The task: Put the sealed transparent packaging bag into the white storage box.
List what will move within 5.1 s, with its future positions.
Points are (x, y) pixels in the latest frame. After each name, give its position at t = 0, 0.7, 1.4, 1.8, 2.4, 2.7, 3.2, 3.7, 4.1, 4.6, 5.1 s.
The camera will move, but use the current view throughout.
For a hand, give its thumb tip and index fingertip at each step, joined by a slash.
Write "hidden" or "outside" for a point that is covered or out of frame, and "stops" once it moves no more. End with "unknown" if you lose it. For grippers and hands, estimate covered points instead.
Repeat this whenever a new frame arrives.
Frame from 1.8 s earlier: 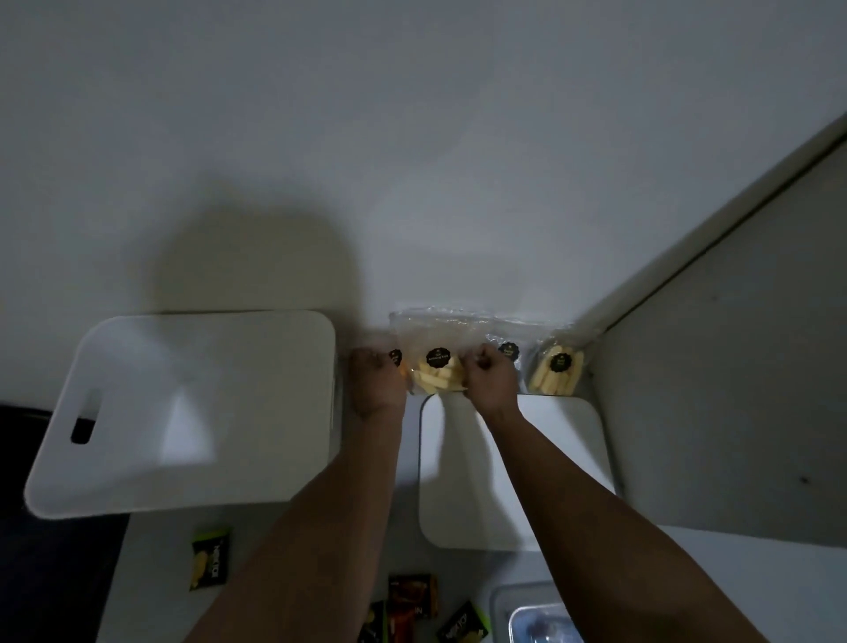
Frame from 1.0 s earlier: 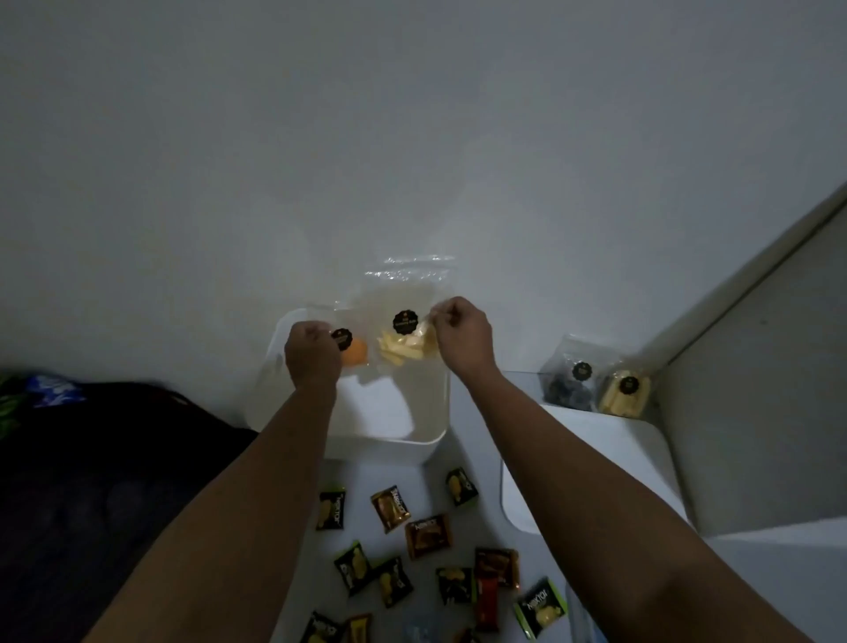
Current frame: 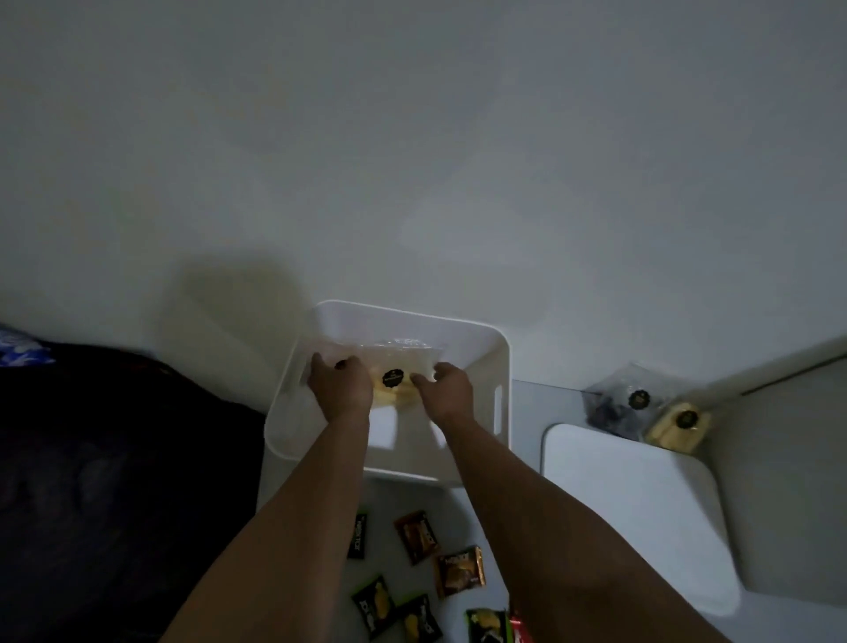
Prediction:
clear bag of dark snacks: (627, 404) (627, 404) (626, 406) (631, 397) (477, 332) (401, 376) (407, 399) (412, 402) stops
clear bag of yellow sticks: (680, 426) (680, 426) (675, 422) (686, 407) (544, 320) (452, 357) (447, 385) (448, 396) (455, 396) stops
left hand: (347, 363)/(322, 354) (597, 388)/(591, 388) (621, 398)/(611, 400) (626, 388)/(623, 401) (452, 322)/(451, 338) (373, 370)/(374, 378) (389, 388)/(393, 392) (398, 367)/(370, 350) (595, 459)/(598, 448) (585, 557)/(556, 508) (582, 528)/(546, 511)
right hand: (412, 375)/(433, 368) (662, 424)/(649, 421) (678, 418)/(690, 419) (707, 417)/(720, 430) (570, 337)/(582, 328) (470, 372)/(474, 358) (459, 397)/(469, 383) (458, 392)/(458, 389) (646, 464)/(636, 452) (683, 559)/(718, 547) (700, 541)/(723, 553)

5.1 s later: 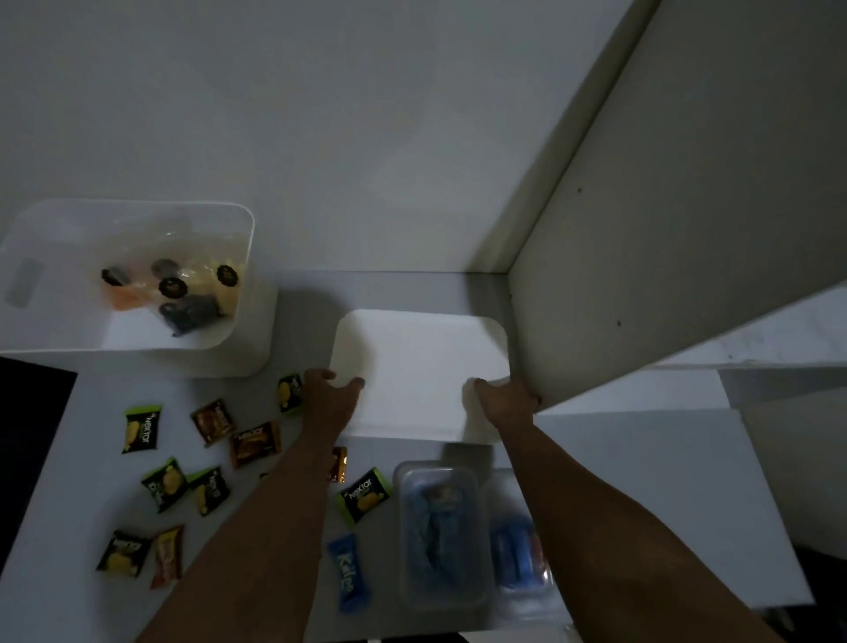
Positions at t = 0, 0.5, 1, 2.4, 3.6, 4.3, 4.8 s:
white box lid: (420, 375) (394, 330) (219, 285) (424, 373) stops
clear container of light blue packets: (442, 533) (442, 533) (442, 533) (442, 533) (422, 541) (419, 500) (189, 286)
clear container of blue and red packets: (521, 544) (521, 544) (521, 544) (521, 544) (473, 530) (442, 497) (199, 270)
left hand: (362, 385)/(334, 378) (297, 343)/(286, 330) (62, 304)/(77, 288) (397, 429)/(383, 406) (423, 497)/(411, 509) (422, 448)/(396, 455) (140, 212)/(151, 242)
right hand: (476, 378)/(509, 388) (481, 330)/(491, 350) (336, 278)/(342, 291) (534, 445)/(542, 431) (490, 483)/(495, 496) (477, 448)/(463, 463) (227, 222)/(234, 229)

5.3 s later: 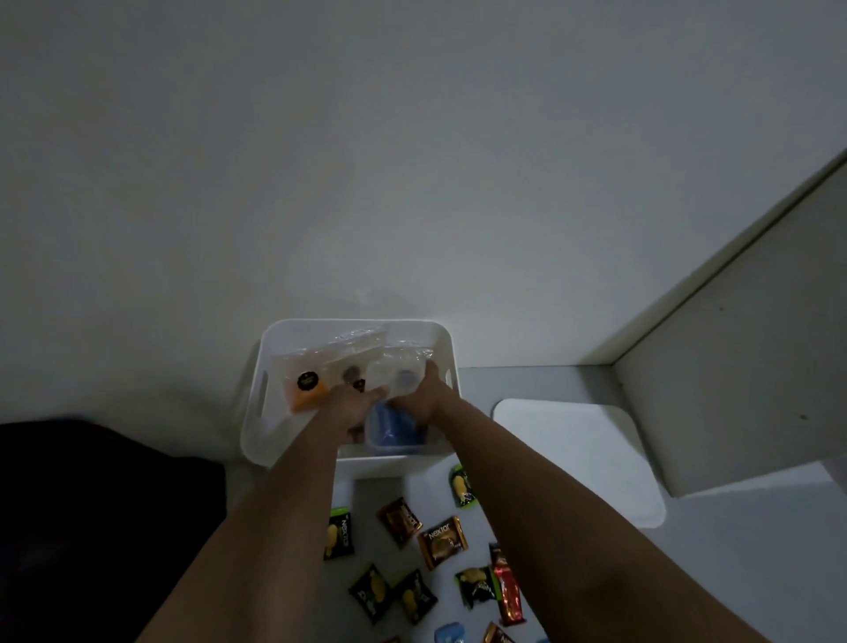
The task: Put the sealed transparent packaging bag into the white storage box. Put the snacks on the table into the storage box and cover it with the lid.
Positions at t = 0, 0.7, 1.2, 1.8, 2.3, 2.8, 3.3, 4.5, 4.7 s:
black and green snack packet: (339, 533) (339, 533) (339, 533) (339, 533) (389, 542) (395, 538) (389, 540) (390, 546) (389, 548)
black and green snack packet: (373, 591) (373, 591) (373, 591) (378, 576) (420, 570) (419, 569) (407, 578) hidden hidden
black and green snack packet: (414, 595) (414, 595) (414, 595) (414, 595) (452, 583) (444, 576) (438, 584) (437, 585) (430, 594)
brown snack packet: (513, 561) (513, 561) (513, 561) (513, 561) (484, 552) hidden hidden hidden hidden
red snack bar: (508, 594) (508, 594) (508, 594) (508, 594) (483, 580) (480, 590) hidden hidden hidden
black and green snack packet: (549, 590) (549, 590) (549, 590) (545, 572) (516, 558) (505, 555) hidden hidden hidden
black and green snack packet: outside outside outside (387, 621) (416, 636) hidden hidden hidden hidden
yellow and red snack bar: outside outside outside (405, 625) (433, 638) (434, 629) (424, 626) (420, 630) (414, 632)
light blue snack bar: (450, 634) (450, 634) (450, 634) (450, 634) (453, 631) (458, 611) (456, 594) (462, 601) (458, 594)
brown snack packet: outside outside outside outside (484, 634) (486, 629) hidden hidden hidden
blue snack bar: outside outside outside (536, 628) hidden hidden hidden hidden hidden
left hand: (388, 387)/(372, 405) (400, 392)/(396, 387) outside/(341, 632) outside/(386, 559) outside/(431, 576) outside/(440, 577) (450, 633)/(429, 571) (433, 629)/(431, 586) (438, 624)/(414, 608)
right hand: (376, 403)/(415, 380) (451, 391)/(455, 387) outside/(619, 622) outside/(535, 564) outside/(467, 573) (464, 635)/(459, 578) (465, 611)/(453, 568) stops

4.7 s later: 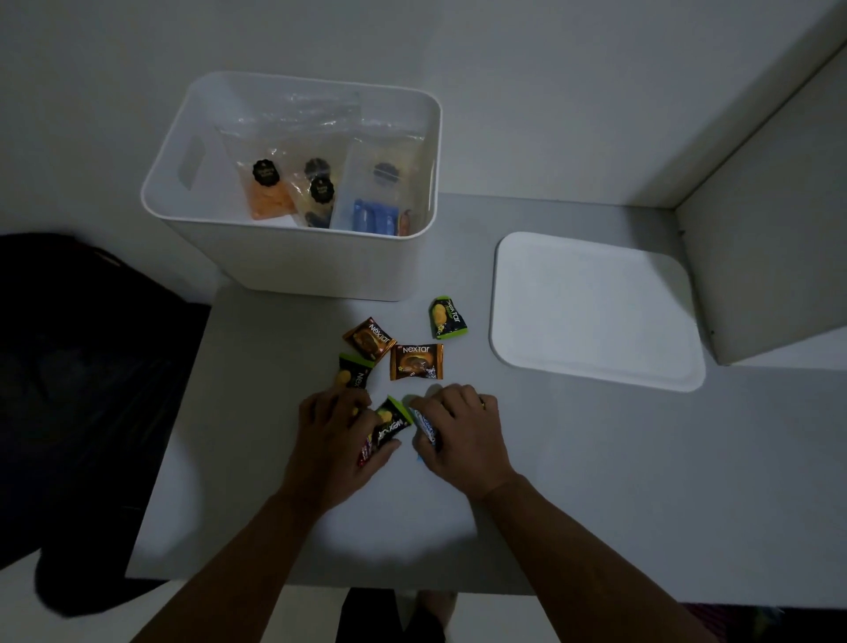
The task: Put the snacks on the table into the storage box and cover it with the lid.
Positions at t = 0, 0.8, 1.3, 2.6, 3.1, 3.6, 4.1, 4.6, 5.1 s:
brown snack packet: (371, 338) (371, 338) (371, 338) (371, 338) (392, 337) hidden hidden hidden hidden
black and green snack packet: (447, 317) (447, 317) (447, 317) (447, 317) (447, 317) (447, 317) (434, 317) (450, 41) hidden
brown snack packet: (417, 361) (417, 361) (417, 361) (417, 361) (428, 361) (407, 376) hidden hidden hidden
black and green snack packet: (389, 419) (383, 403) hidden hidden hidden hidden hidden hidden hidden
yellow and red snack bar: (367, 451) (374, 421) (337, 371) hidden hidden hidden hidden hidden hidden
light blue snack bar: (423, 426) (428, 420) (479, 349) hidden hidden hidden hidden hidden hidden
blue snack bar: hidden hidden (476, 468) (476, 468) hidden hidden hidden (450, 175) hidden
left hand: (390, 445)/(367, 427) (380, 417)/(365, 399) (362, 371)/(337, 366) (386, 453)/(373, 349) (426, 398)/(420, 344) (404, 377)/(387, 371) (406, 366)/(388, 353) (335, 116)/(323, 114) (330, 109)/(326, 99)
right hand: (418, 434)/(414, 398) (425, 438)/(429, 400) (458, 364)/(471, 335) (458, 390)/(490, 349) (446, 382)/(454, 387) (456, 373)/(458, 367) (425, 325)/(443, 318) (430, 63)/(438, 74) (430, 108)/(426, 111)

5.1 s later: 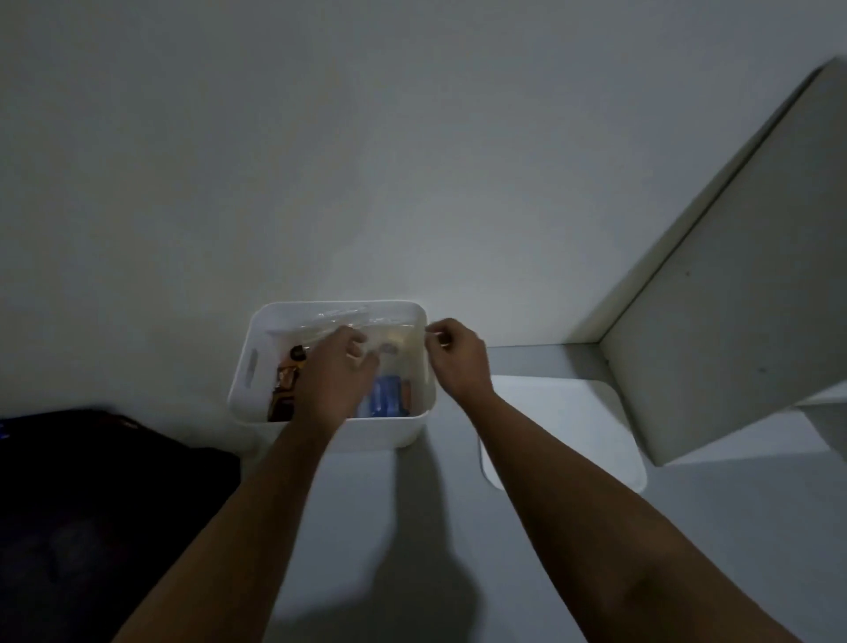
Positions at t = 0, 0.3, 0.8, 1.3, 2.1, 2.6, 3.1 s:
white box lid: (562, 435) (562, 435) (557, 438) (553, 366) (337, 354) stops
left hand: (372, 355)/(368, 346) (538, 452)/(521, 426) (529, 429)/(484, 432) (502, 353)/(477, 336) (243, 365)/(250, 347) (242, 358)/(236, 345) (254, 357)/(231, 337)
right hand: (429, 339)/(426, 337) (581, 415)/(599, 413) (610, 429)/(626, 444) (632, 377)/(626, 389) (425, 357)/(425, 345) (423, 363)/(431, 354) (423, 358)/(450, 350)

